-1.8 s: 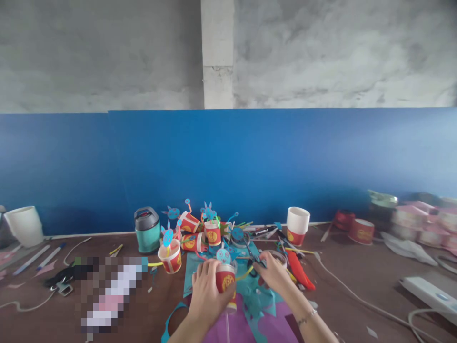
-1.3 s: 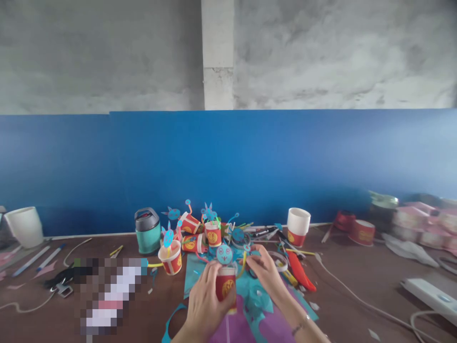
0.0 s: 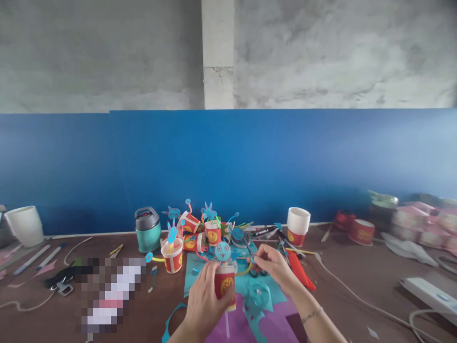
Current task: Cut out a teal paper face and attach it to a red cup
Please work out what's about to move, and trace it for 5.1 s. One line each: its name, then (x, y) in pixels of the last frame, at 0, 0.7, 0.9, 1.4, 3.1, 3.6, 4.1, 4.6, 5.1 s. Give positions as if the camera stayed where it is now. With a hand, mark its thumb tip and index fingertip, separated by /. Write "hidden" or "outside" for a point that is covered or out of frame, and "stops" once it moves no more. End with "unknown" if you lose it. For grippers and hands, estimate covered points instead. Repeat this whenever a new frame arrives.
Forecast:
red paper cup puppet with teal face: (225, 285) (225, 285) (225, 284) (226, 284) (223, 271) (219, 276) (227, 285) stops
small teal paper circle: hidden hidden hidden hidden hidden (197, 250) (208, 250) stops
right hand: (253, 257)/(259, 261) (258, 265)/(265, 267) (256, 265)/(264, 267) (256, 265)/(260, 255) (243, 260)/(241, 263) (246, 251)/(240, 254) (243, 253)/(246, 270) (244, 252)/(249, 267) (245, 252)/(248, 265)

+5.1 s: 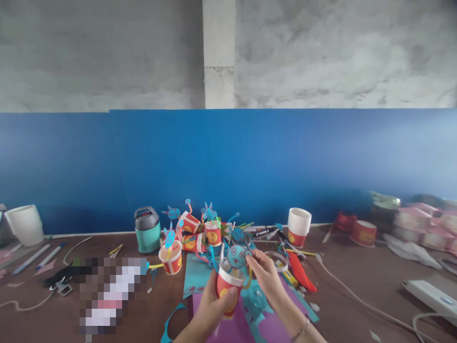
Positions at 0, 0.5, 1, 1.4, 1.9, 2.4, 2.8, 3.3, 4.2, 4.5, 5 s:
red paper cup puppet with teal face: (229, 289) (223, 282) (239, 277) (239, 277) (238, 283) (240, 281) (241, 276) (232, 291) (233, 298) (234, 303) (238, 300)
small teal paper circle: (211, 250) (208, 244) hidden hidden hidden hidden hidden (210, 252) (212, 259) (213, 261) (218, 265)
left hand: (234, 285)/(230, 267) (221, 272)/(212, 253) (215, 269)/(220, 269) (221, 273)/(221, 271) (219, 285)/(226, 282) (222, 283)/(225, 279) (217, 267)/(217, 283) (214, 265)/(216, 268) (216, 270)/(220, 268) (216, 274)/(223, 270) (216, 271)/(216, 261)
right hand: (245, 253)/(248, 266) (246, 254)/(238, 254) (242, 261)/(231, 260) (242, 259)/(233, 263) (240, 264)/(235, 268) (242, 261)/(236, 266) (243, 257)/(235, 264) (237, 276)/(229, 270) (239, 262)/(240, 271) (221, 262)/(215, 260) (226, 268)/(220, 272)

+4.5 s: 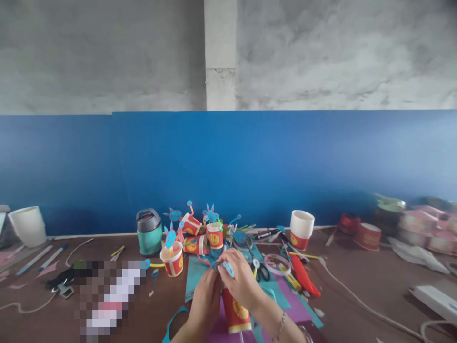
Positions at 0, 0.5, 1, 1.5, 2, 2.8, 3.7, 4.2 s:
roll of tape: (277, 264) (277, 264) (273, 261) (242, 252) (244, 247) (240, 253) (241, 255) (262, 261)
small teal paper circle: (215, 265) (221, 269) (220, 271) hidden hidden (231, 251) (233, 255) (228, 248)
left hand: (218, 278)/(225, 273) (218, 275)/(218, 265) (215, 275)/(218, 272) (228, 267)/(231, 248) (230, 266)/(233, 251) (227, 255)/(229, 250) (230, 257)/(233, 261) (226, 249)/(228, 248)
right hand: (223, 266)/(218, 263) (228, 271)/(223, 276) (274, 264)/(268, 266) (244, 259)/(243, 265) (243, 258)/(242, 266) (239, 254)/(237, 265) (237, 256)/(244, 267) (258, 260)/(253, 264)

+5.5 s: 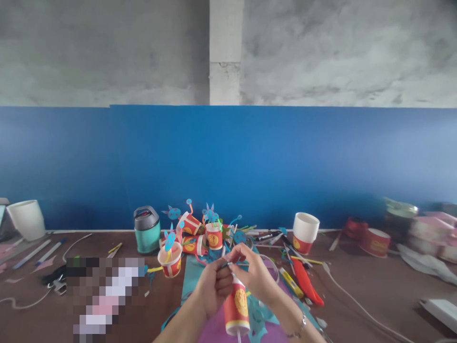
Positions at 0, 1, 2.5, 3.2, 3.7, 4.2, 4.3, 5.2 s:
yellow utility knife: (291, 282) (291, 282) (292, 282) (243, 262) (250, 254) hidden hidden hidden
small teal paper circle: (228, 263) (231, 254) (228, 255) (232, 261) (233, 259) (231, 255) (231, 256) (235, 261)
left hand: (230, 258)/(223, 266) (231, 253)/(232, 261) (229, 253)/(227, 259) (233, 261)/(234, 265) (235, 260)/(234, 264) (232, 255)/(230, 262) (232, 255)/(231, 263) (232, 263)/(236, 267)
right hand: (234, 264)/(232, 262) (237, 254)/(237, 258) (290, 276)/(284, 275) (245, 265)/(243, 265) (251, 257)/(249, 260) (261, 254)/(258, 258) (247, 255)/(244, 264) (240, 261)/(239, 274)

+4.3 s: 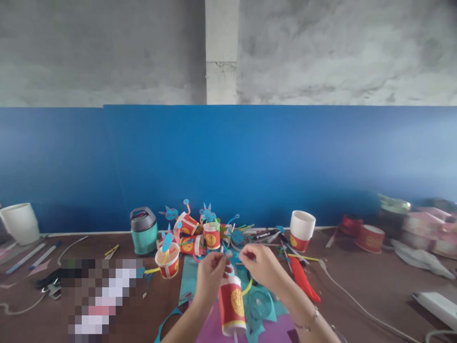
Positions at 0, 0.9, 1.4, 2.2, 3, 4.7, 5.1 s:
small teal paper circle: (228, 255) (232, 260) (232, 260) (231, 260) (232, 258) (255, 237) (229, 251)
left hand: (229, 255)/(228, 262) (229, 262)/(233, 266) (229, 262)/(233, 267) (228, 263)/(233, 269) (232, 261)/(232, 266) (271, 248)/(269, 252) (225, 245)/(226, 258)
right hand: (245, 254)/(241, 263) (237, 260)/(237, 273) (237, 261)/(238, 276) (237, 261)/(236, 275) (251, 257)/(242, 258) (263, 238)/(258, 245) (238, 255)/(228, 254)

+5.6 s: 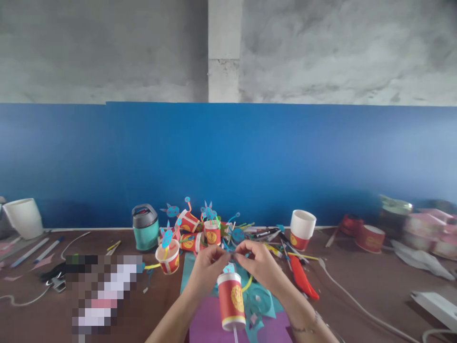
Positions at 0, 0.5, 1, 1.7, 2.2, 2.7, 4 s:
red paper cup puppet with teal face: (231, 301) (231, 301) (236, 306) (238, 311) (238, 311) (231, 321) (211, 270)
small teal paper circle: (233, 254) (227, 255) (218, 263) (215, 268) (214, 265) (212, 264) hidden
right hand: (236, 254)/(234, 258) (230, 253)/(231, 260) (219, 262)/(221, 269) (218, 266)/(219, 275) (220, 264)/(219, 275) (224, 288)/(209, 258) (225, 255)/(225, 251)

